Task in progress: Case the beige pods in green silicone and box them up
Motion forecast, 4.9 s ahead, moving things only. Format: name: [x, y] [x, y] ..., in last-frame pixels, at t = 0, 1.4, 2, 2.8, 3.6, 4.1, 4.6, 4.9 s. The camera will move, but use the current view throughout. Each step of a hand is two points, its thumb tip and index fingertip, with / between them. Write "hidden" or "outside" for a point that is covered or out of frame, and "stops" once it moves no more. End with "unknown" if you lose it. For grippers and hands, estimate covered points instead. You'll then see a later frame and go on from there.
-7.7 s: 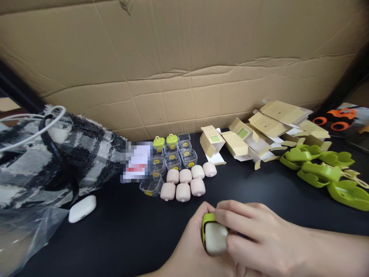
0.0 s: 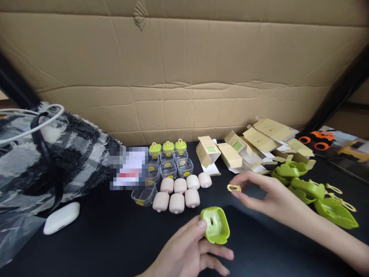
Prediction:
green silicone cap: [215, 225] [229, 241] [234, 258] [221, 222] [223, 246] [214, 239] [204, 239] [202, 245]
yellow plastic loop: [234, 188] [228, 231] [216, 253] [210, 208] [216, 244] [211, 235] hidden hidden
beige pod: [205, 180] [205, 180] [205, 180] [205, 180] [205, 180] [226, 208] [217, 239] [212, 248]
left hand: [210, 219]/[223, 223] [227, 243]/[226, 241] [233, 243]/[211, 249] [218, 234]/[211, 207] [213, 239]/[226, 229] [206, 229]/[219, 229] [203, 223]/[216, 231] [197, 232]/[207, 241]
right hand: [233, 196]/[232, 193] [237, 274]/[222, 223] outside/[223, 242] [216, 248]/[227, 211] [201, 193]/[202, 177] [221, 224]/[222, 194] [214, 258]/[207, 234] [215, 270]/[196, 241]

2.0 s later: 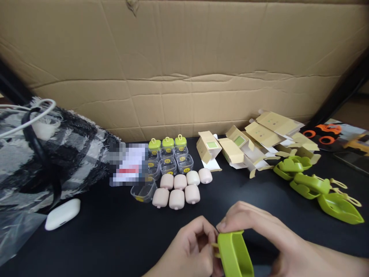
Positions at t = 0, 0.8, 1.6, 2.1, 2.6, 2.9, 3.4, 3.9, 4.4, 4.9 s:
green silicone cap: [234, 255] [221, 218] [223, 242] [214, 236] [204, 236] [202, 241] [204, 248] [205, 249] [208, 251] [208, 242]
yellow plastic loop: [216, 249] [210, 204] [216, 240] [211, 232] hidden hidden hidden hidden hidden hidden
beige pod: [205, 175] [205, 175] [205, 176] [226, 205] [216, 237] [212, 246] [217, 253] [220, 255] [220, 261] [208, 243]
left hand: [233, 240]/[211, 245] [218, 231]/[211, 203] [213, 237]/[227, 225] [206, 226]/[219, 226] [203, 220]/[216, 228] [197, 228]/[207, 238] [206, 232]/[208, 236] [208, 244]/[208, 239] [207, 244]/[215, 238] [207, 224]/[218, 232]
right hand: outside/[223, 239] [216, 243]/[228, 207] [201, 189]/[202, 173] [221, 222]/[222, 191] [214, 255]/[207, 232] [215, 267]/[195, 239] [215, 261]/[197, 252] [217, 259]/[206, 254] [215, 259]/[211, 257] [223, 254]/[209, 228]

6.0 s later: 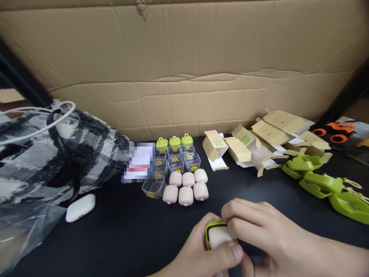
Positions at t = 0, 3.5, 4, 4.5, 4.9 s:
green silicone cap: [219, 233] [158, 153] stops
green silicone cap: [351, 207] [351, 207] [351, 207] [336, 218] [298, 218]
nested green silicone caps: [321, 184] [321, 184] [321, 184] [302, 191] [270, 188]
nested green silicone caps: [302, 166] [302, 166] [302, 166] [284, 172] [260, 170]
left hand: [240, 247]/[227, 233] [244, 262]/[237, 247] unknown

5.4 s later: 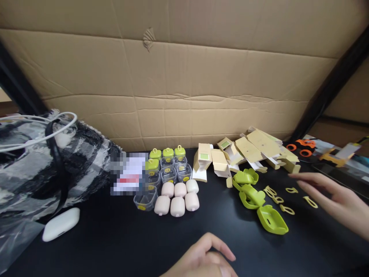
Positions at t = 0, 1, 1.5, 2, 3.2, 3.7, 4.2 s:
green silicone cap: [272, 220] [272, 220] [272, 220] [247, 236] [218, 223] [220, 222] [224, 225]
yellow plastic loop: [310, 202] hidden hidden [275, 246] [227, 197] [233, 206] [222, 220]
yellow plastic loop: [292, 190] hidden hidden hidden [239, 201] [246, 205] hidden
left hand: [234, 273]/[229, 261] [235, 274]/[230, 262] [230, 259]/[226, 252] [212, 237]/[217, 218] [208, 218]/[218, 222] [213, 218]/[221, 223] [221, 225]/[226, 227]

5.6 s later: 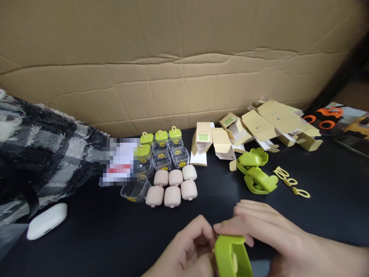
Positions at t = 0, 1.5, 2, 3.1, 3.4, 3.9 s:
green silicone cap: [232, 256] [214, 258] [216, 237] [203, 218] [207, 220] [199, 227]
yellow plastic loop: [235, 262] [210, 251] [211, 228] hidden hidden hidden
beige pod: [189, 190] [192, 192] [199, 186] [215, 223] [215, 234] [208, 248]
left hand: [233, 253]/[211, 252] [218, 260]/[222, 246] [204, 226]/[224, 219] [198, 212]/[212, 211] [198, 208]/[217, 219] [199, 238]/[218, 230]
right hand: outside/[222, 237] [200, 209]/[194, 192] [208, 196]/[208, 183] [227, 241]/[213, 218] [220, 263]/[213, 223] outside/[215, 243]

